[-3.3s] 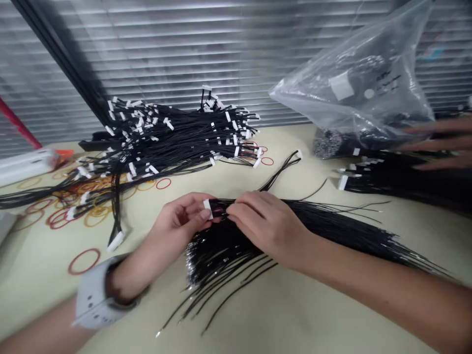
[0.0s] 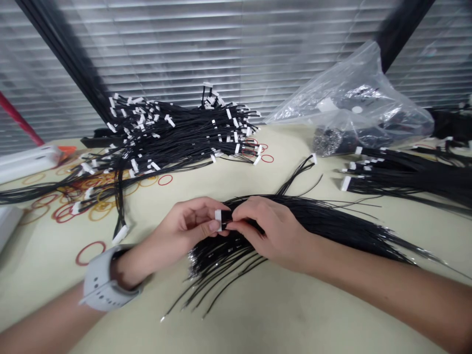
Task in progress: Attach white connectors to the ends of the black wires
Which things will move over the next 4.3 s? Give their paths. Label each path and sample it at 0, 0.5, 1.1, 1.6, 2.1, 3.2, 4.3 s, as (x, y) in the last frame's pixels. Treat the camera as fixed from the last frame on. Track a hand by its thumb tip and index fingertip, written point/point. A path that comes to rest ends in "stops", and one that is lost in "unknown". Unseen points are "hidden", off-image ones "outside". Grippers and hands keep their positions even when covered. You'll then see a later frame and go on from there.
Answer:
white connector with attached black wires: (218, 218) (217, 217) (220, 220) (220, 222) (225, 225) (213, 230) (218, 212)
left hand: (224, 221)/(231, 213) (223, 220)/(229, 209) (225, 223)/(231, 215) (226, 226)/(234, 220) (227, 231)/(236, 229) (209, 241)/(223, 240) (215, 218)/(226, 209)
right hand: (237, 224)/(232, 224) (234, 223)/(236, 221) (237, 227)/(234, 225) (237, 228)/(234, 228) (236, 231)/(228, 232) (245, 275)/(234, 274) (231, 272)/(221, 283)

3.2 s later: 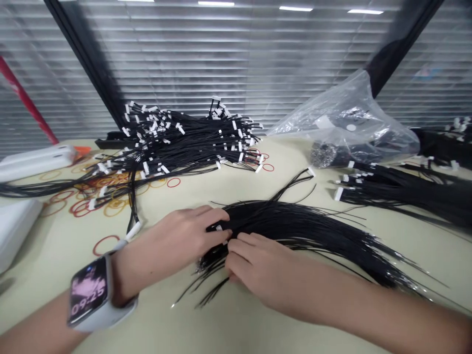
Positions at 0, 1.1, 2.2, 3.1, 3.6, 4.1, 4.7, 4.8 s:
white connector with attached black wires: (219, 228) (223, 213) (217, 201) (217, 209) stops
left hand: (215, 238)/(227, 238) (221, 217)/(230, 210) (217, 203)/(218, 204) (222, 208)/(222, 212) (221, 208)/(221, 211) (220, 209)/(223, 210) (221, 211)/(221, 214) (221, 212)/(223, 215)
right hand: (246, 269)/(236, 268) (235, 264)/(226, 274) (237, 214)/(241, 221) (244, 212)/(249, 221) (243, 214)/(247, 221) (240, 220)/(244, 228) (243, 215)/(246, 222) (243, 216)/(246, 222)

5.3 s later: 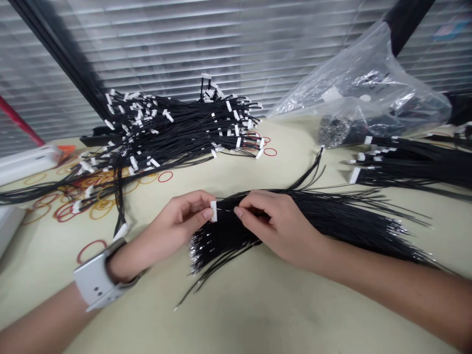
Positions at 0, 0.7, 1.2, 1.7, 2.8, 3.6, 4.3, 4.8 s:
white connector with attached black wires: (214, 210) (214, 215) (216, 217) (218, 219) (216, 214) (218, 224) (218, 209) (211, 207)
black wire with metal tip: (234, 210) (232, 212) (231, 214) (230, 213) (230, 214) (225, 224) hidden hidden
left hand: (218, 210)/(222, 210) (217, 211)/(222, 212) (220, 215)/(226, 214) (223, 218)/(228, 218) (223, 211)/(226, 211) (217, 221)/(227, 224) (220, 215)/(230, 200) (218, 212)/(222, 204)
right hand: (241, 211)/(247, 223) (240, 209)/(247, 222) (239, 213)/(241, 223) (239, 211)/(241, 223) (238, 212)/(236, 218) (235, 214)/(232, 224) (233, 244)/(234, 237) (245, 235)/(243, 242)

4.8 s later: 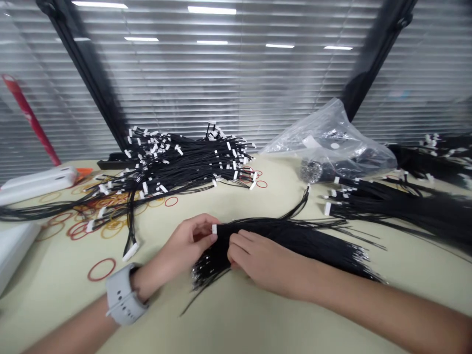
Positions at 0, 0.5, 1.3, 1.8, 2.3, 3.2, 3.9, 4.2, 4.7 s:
black wire with metal tip: hidden (215, 239) (240, 239) (236, 227) (232, 228) (234, 235) stops
right hand: (241, 255)/(239, 262) (218, 238)/(224, 238) (247, 235)/(244, 239) (243, 225)/(243, 232) (236, 229)/(240, 236) (239, 235)/(240, 243) stops

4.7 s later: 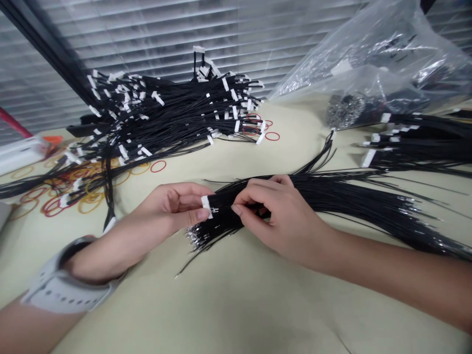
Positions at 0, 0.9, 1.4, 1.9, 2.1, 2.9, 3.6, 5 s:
white connector with attached black wires: (206, 206) (208, 207) (211, 208) (212, 208) (213, 206) (214, 207) (215, 209) (209, 196)
left hand: (215, 211)/(221, 198) (218, 212)/(222, 198) (219, 214)/(223, 196) (222, 216)/(225, 203) (223, 212)/(224, 200) (221, 215)/(223, 203) (216, 215)/(229, 206) (209, 199)/(225, 188)
right hand: (239, 207)/(241, 215) (238, 208)/(238, 215) (233, 207)/(235, 215) (235, 210)/(237, 218) (235, 207)/(238, 215) (240, 211)/(243, 217) (231, 210)/(236, 221) (225, 236)/(225, 229)

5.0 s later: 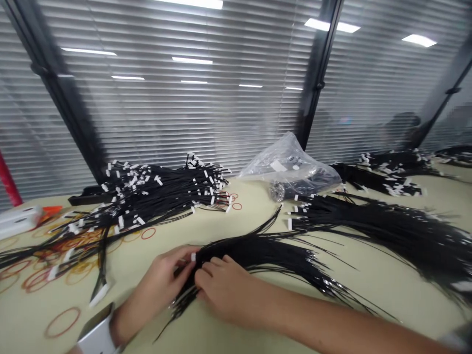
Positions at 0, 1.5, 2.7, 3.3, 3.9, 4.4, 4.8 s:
white connector with attached black wires: (193, 258) (190, 257) (195, 264) (196, 266) stops
black wire with metal tip: hidden (211, 259) (211, 263) (211, 263) (210, 265) (210, 268) (210, 270)
left hand: (193, 260)/(204, 252) (196, 261)/(199, 260) (201, 269)/(200, 267) stops
right hand: (201, 290)/(202, 286) (216, 260)/(211, 264) (217, 263)/(214, 266) (217, 263)/(216, 271) (216, 266)/(216, 273) (216, 269)/(214, 275) (216, 270)/(212, 277)

